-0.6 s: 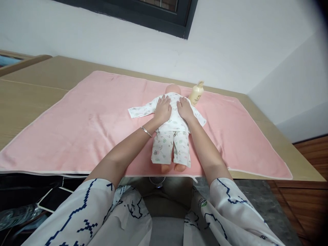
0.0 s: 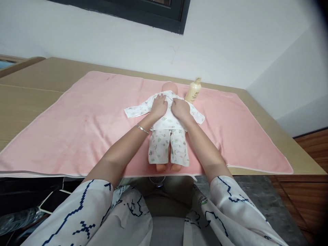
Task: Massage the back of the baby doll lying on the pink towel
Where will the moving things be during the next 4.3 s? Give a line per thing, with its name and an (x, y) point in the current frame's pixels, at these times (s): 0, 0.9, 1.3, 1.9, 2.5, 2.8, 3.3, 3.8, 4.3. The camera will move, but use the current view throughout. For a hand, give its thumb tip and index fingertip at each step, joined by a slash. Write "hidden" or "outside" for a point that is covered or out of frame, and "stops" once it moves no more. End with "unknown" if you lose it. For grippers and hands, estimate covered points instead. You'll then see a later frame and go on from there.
left hand: (165, 102)/(167, 96) (167, 101)/(167, 104) (164, 99)/(166, 101) (166, 101)/(167, 96) (166, 101)/(166, 96) (166, 102)/(165, 96) (167, 102)/(167, 99) (168, 99)/(165, 96) (170, 102)/(168, 101)
right hand: (174, 102)/(172, 103) (176, 98)/(173, 101) (175, 100)/(174, 106) (175, 97)/(173, 100) (175, 100)/(176, 96) (175, 99)/(173, 100) (174, 98)/(173, 103) (171, 100)/(172, 105) (174, 100)/(173, 100)

